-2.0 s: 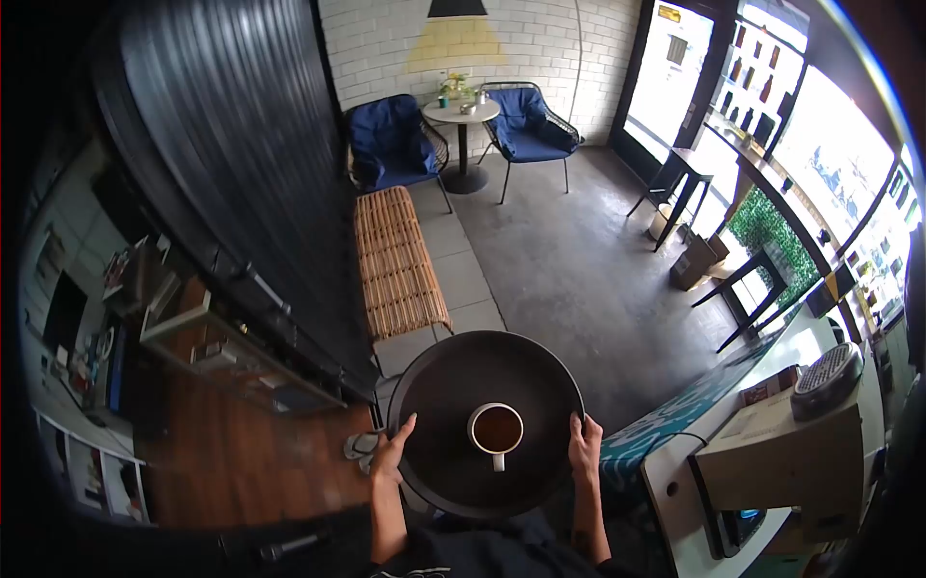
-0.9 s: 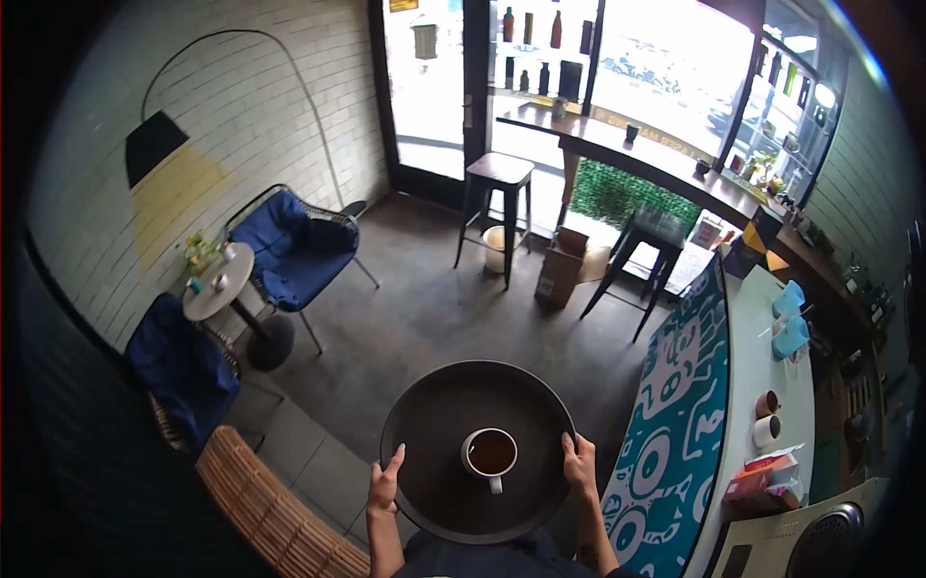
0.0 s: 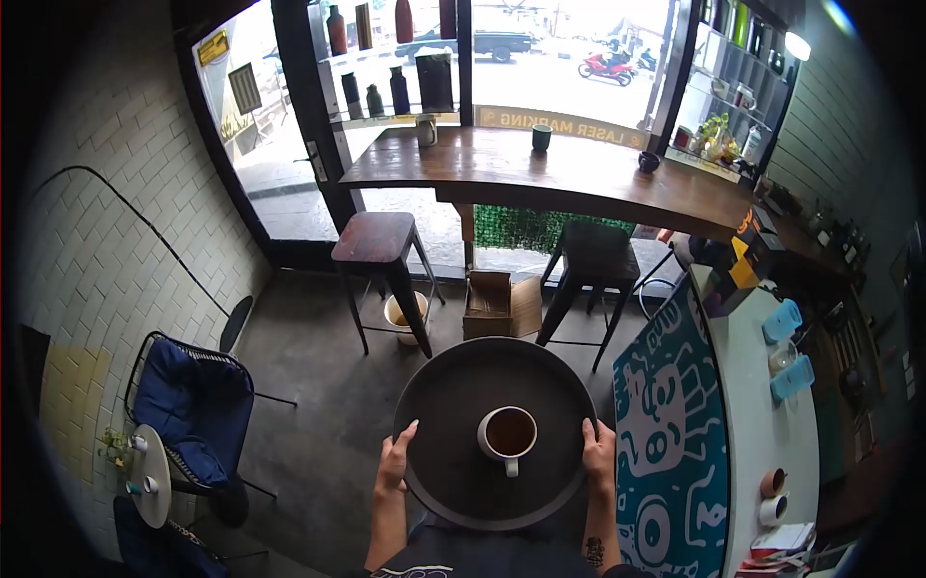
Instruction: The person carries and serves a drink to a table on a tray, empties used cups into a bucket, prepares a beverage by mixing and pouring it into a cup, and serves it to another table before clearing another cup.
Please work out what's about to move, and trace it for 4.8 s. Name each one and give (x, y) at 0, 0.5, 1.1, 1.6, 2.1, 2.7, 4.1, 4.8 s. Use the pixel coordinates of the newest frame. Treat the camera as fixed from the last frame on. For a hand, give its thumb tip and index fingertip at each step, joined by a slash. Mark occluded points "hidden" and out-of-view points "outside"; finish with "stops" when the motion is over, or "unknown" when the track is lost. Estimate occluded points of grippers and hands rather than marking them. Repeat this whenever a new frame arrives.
round dark serving tray: (495, 433) (440, 269) (391, 199) (392, 195) (395, 189) (397, 185) (384, 192) (392, 188)
squat white mug: (508, 433) (447, 274) (395, 198) (393, 196) (398, 190) (399, 183) (427, 138) (424, 135)
tall cream mug with gold handle: (425, 131) (425, 131) (425, 131) (425, 131) (431, 130) (488, 139) (479, 130) (479, 130)
left hand: (412, 426)/(407, 423) (370, 270)/(381, 272) (332, 213)/(343, 214) (337, 203)/(346, 202) (341, 197)/(351, 197) (344, 189)/(355, 188) (331, 205)/(342, 207) (340, 195)/(350, 199)
right hand: (588, 419)/(579, 428) (516, 258)/(508, 263) (448, 181)/(456, 186) (431, 136)/(440, 130) (428, 136)/(434, 124) (485, 149)/(494, 133) (421, 138)/(435, 128) (477, 122)/(493, 103)

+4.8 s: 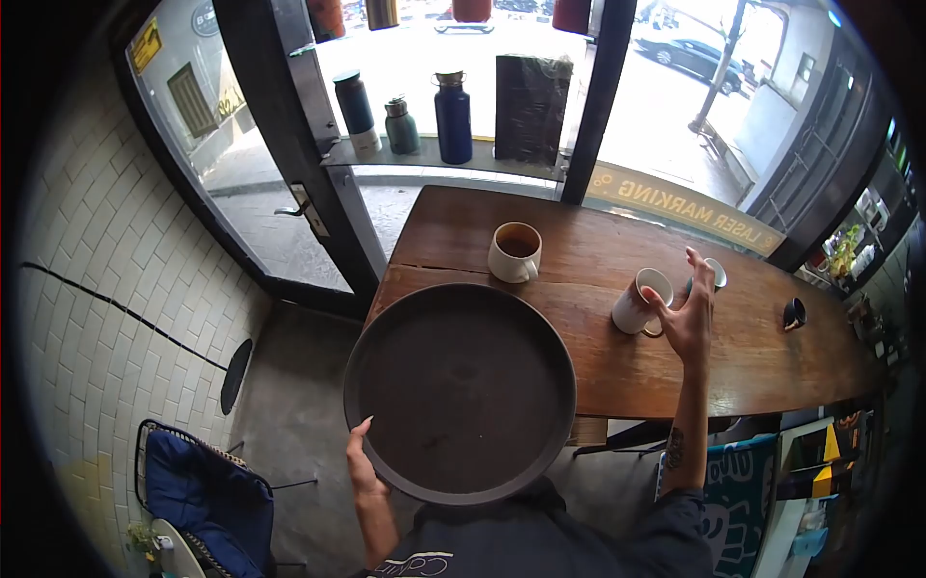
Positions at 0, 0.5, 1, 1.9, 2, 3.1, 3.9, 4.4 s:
round dark serving tray: (460, 393) (466, 391) (482, 398) (382, 534) (378, 548) (434, 551) (439, 536) (440, 540)
tall cream mug with gold handle: (642, 302) (642, 301) (641, 305) (390, 515) (375, 524) (431, 426) (446, 396) (411, 422)
left hand: (363, 421)/(382, 411) (366, 425)/(384, 412) (389, 456)/(407, 439) outside/(347, 567) outside outside outside/(436, 571) outside/(437, 573)
right hand: (647, 290)/(684, 252) (654, 321)/(650, 326) (640, 323)/(637, 324) (403, 539)/(402, 525) (386, 546)/(389, 537) (430, 416)/(429, 421) (433, 406)/(437, 400) (412, 419)/(419, 420)

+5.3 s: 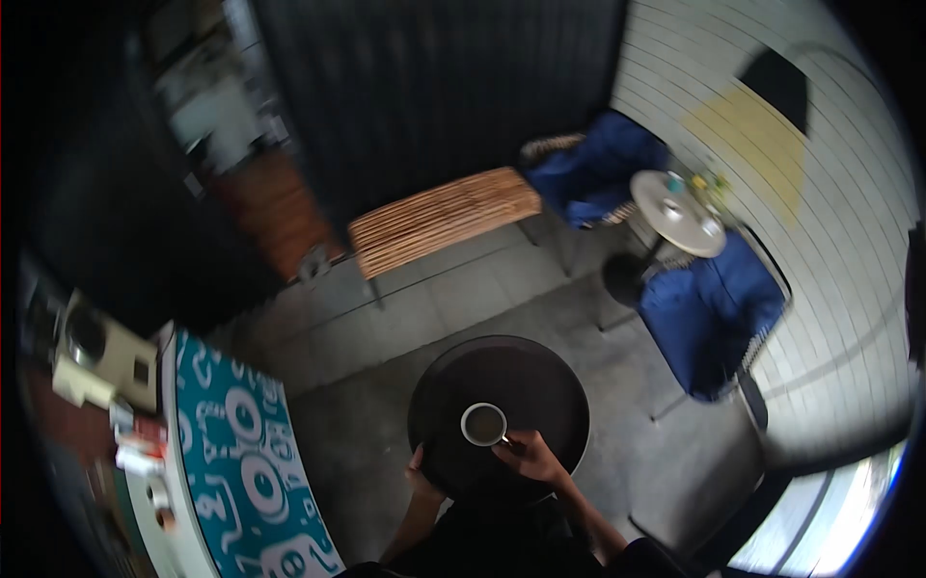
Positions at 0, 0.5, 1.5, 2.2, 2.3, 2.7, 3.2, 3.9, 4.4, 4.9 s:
round dark serving tray: (499, 418) (351, 336) (219, 267) (172, 260) (164, 262) (146, 278) (124, 326) (97, 389) (97, 454) (116, 492)
tall cream mug with gold handle: (485, 426) (341, 346) (210, 269) (167, 263) (159, 266) (141, 280) (118, 326) (95, 390) (98, 458) (116, 496)
left hand: (417, 446)/(438, 430) (313, 398)/(321, 380) (190, 298)/(199, 295) (157, 276)/(163, 290) (153, 283)/(158, 293) (132, 294)/(136, 297) unknown
right hand: (495, 448)/(495, 442) (370, 266)/(368, 256) (236, 222)/(239, 221) (180, 227)/(180, 228) (170, 229)/(171, 230) (151, 249)/(155, 250) (115, 298)/(118, 300) (89, 375)/(91, 378) (92, 446)/(94, 445) (109, 472)/(109, 474)

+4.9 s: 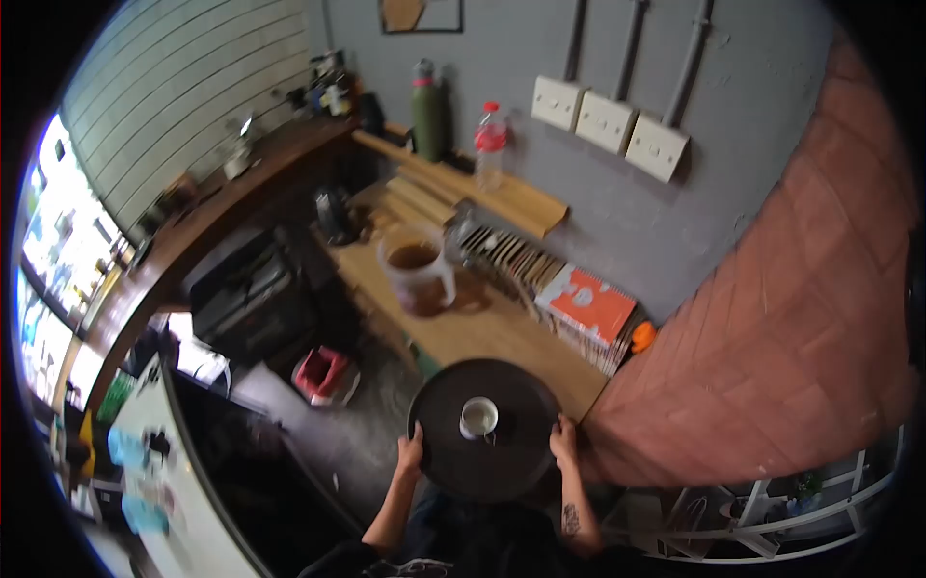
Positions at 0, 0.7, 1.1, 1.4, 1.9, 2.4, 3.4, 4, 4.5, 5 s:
round dark serving tray: (483, 431) (509, 372) (511, 371) (511, 372) (511, 372) hidden hidden hidden hidden hidden
tall cream mug with gold handle: (479, 418) (506, 364) (508, 355) (507, 358) (383, 385) (236, 558) outside (177, 574) (169, 577) outside
left hand: (417, 422)/(428, 428) (454, 357)/(447, 370) (458, 358)/(444, 369) (447, 375)/(429, 373) (351, 422)/(341, 411) (249, 558)/(218, 552) outside outside unknown
right hand: (556, 424)/(558, 413) (555, 394)/(561, 381) (511, 380)/(509, 380) (506, 377)/(505, 388) (401, 405)/(409, 415) (260, 545)/(271, 543) outside/(228, 577) (184, 567)/(191, 564) (177, 575)/(183, 572) outside

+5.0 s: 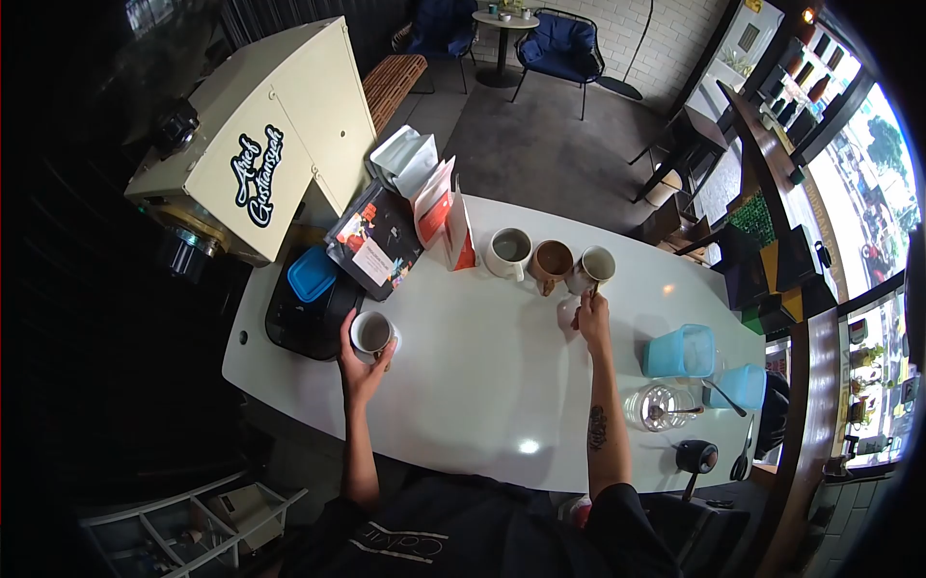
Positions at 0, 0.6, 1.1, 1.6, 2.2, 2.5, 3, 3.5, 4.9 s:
white mug with gold handle: (373, 335) (420, 339) (503, 357) (563, 390) (588, 407) stops
left hand: (394, 343)/(356, 309) (443, 353)/(416, 316) (524, 380)/(513, 338) (585, 421)/(584, 377) (617, 435)/(609, 397) stops
right hand: (586, 288)/(581, 304) (584, 306)/(592, 304) (621, 419)/(619, 422) (659, 478)/(654, 479) (699, 423)/(708, 415) (689, 407)/(691, 409) (688, 402)/(688, 414) (690, 404)/(688, 414) (678, 423)/(685, 427)

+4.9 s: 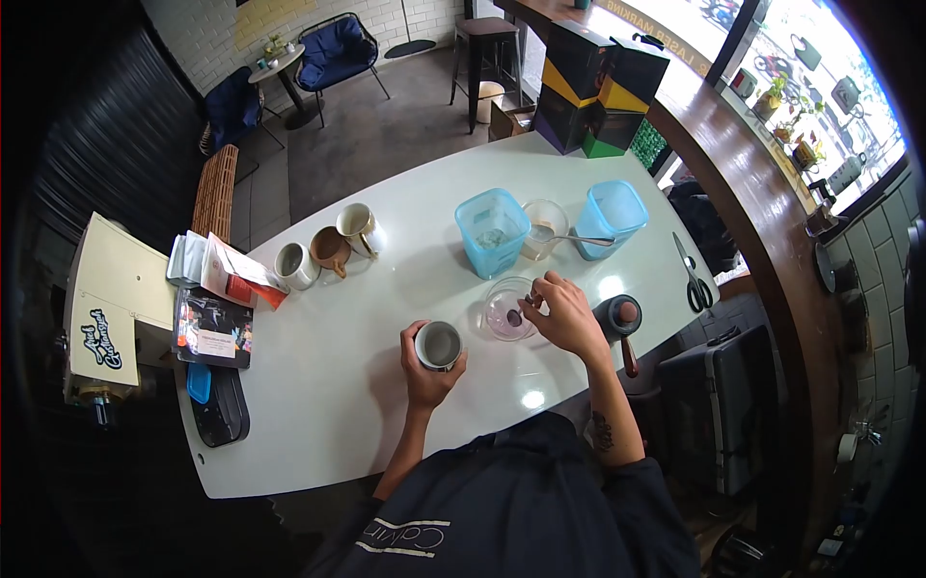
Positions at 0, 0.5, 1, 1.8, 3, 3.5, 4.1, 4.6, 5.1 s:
clear glass pitcher: (512, 309) (512, 309) (512, 309) (512, 309) (506, 315) (500, 292) (448, 309) (437, 301) (433, 298)
metal spoon: (521, 311) (526, 309) (524, 308) (522, 311) (510, 316) (507, 292) (444, 319) (431, 334) hidden
right hand: (525, 305)/(540, 304) (529, 301)/(545, 303) (529, 297)/(545, 300) (528, 299)/(539, 294) (510, 302)/(526, 303) (510, 286)/(527, 280) (450, 325)/(450, 303) (437, 329)/(429, 315) (436, 338)/(430, 330)

